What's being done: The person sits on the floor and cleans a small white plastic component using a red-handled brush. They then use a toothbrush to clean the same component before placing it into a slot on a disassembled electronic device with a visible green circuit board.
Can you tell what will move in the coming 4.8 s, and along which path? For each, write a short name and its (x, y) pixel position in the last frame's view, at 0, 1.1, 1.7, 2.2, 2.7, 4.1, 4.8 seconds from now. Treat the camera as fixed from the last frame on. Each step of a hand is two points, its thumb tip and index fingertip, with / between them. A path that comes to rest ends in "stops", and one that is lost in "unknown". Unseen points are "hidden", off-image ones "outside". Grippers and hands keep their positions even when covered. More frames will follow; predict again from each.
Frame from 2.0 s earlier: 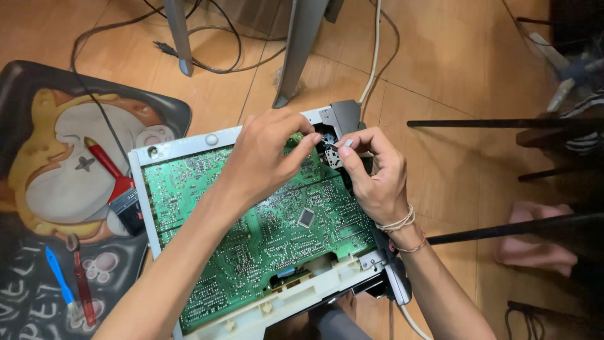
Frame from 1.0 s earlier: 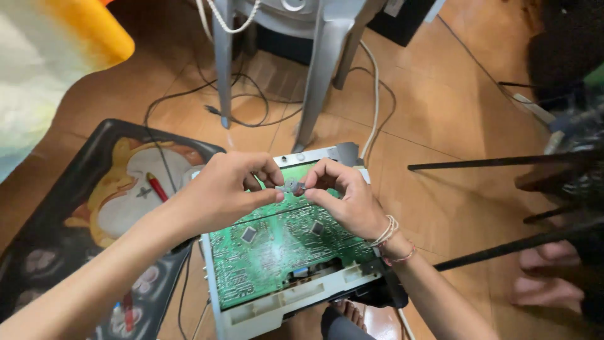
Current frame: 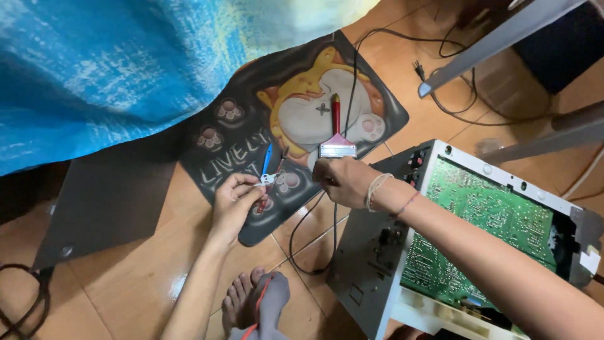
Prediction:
small white-grey component: (267, 179) (275, 177) (277, 180) (278, 188) (312, 168) (268, 187) (329, 188)
red-handled paintbrush: (337, 139) (331, 124) (305, 161) (309, 159) (309, 159) (312, 160) (339, 180)
left hand: (264, 191)/(259, 183) (278, 184)/(278, 176) (275, 181)/(278, 181) (278, 183)/(280, 181) (308, 177)/(308, 160) (271, 191)/(267, 177) (334, 196)/(337, 182)
right hand: (324, 182)/(322, 184) (315, 152)/(336, 136) (307, 156)/(314, 150) (330, 142)/(337, 133) (325, 169)/(323, 168) (301, 170)/(300, 156) (399, 175)/(410, 154)

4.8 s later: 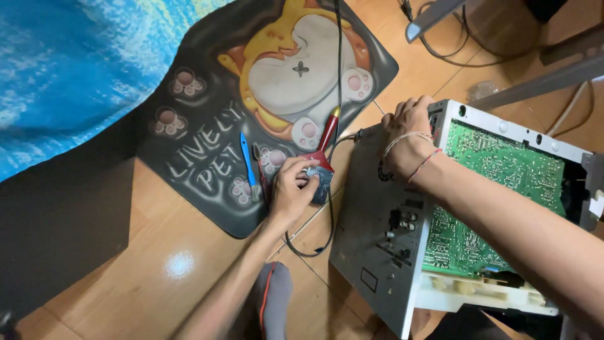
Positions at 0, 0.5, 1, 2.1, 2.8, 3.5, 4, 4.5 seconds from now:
small white-grey component: (311, 172) (375, 141) (412, 132) (429, 118) (523, 225) outside outside outside
electronic device with green circuit board: (472, 212) (511, 237) (499, 231) (462, 241) (463, 216) (442, 235) stops
left hand: (318, 180)/(319, 164) (377, 148)/(383, 135) (415, 144)/(420, 125) (451, 170)/(427, 119) (497, 253)/(525, 233) outside outside outside
right hand: (386, 146)/(396, 120) (385, 179)/(394, 167) (507, 125)/(506, 132) (586, 157)/(582, 164) (573, 201)/(589, 180) outside outside outside

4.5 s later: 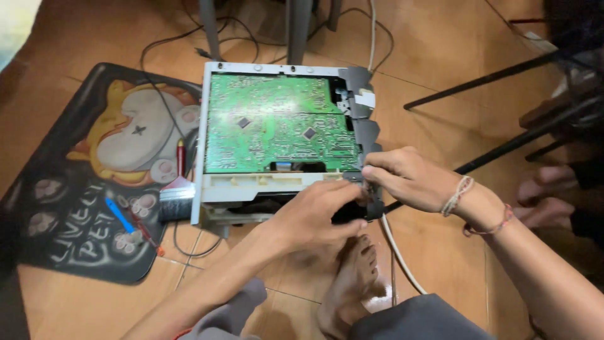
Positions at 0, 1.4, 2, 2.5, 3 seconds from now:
small white-grey component: (366, 185) (104, 311) (161, 236) (177, 221) (176, 229)
red toothbrush: (142, 228) (142, 228) (148, 233) (118, 225) (118, 235)
left hand: (361, 224)/(360, 203) outside/(64, 338) (147, 268)/(139, 250) (152, 260)/(144, 241) (150, 262)/(149, 249)
right hand: (370, 171)/(374, 187) (110, 323)/(121, 330) (149, 262)/(164, 249) (159, 229)/(183, 211) (165, 248)/(177, 224)

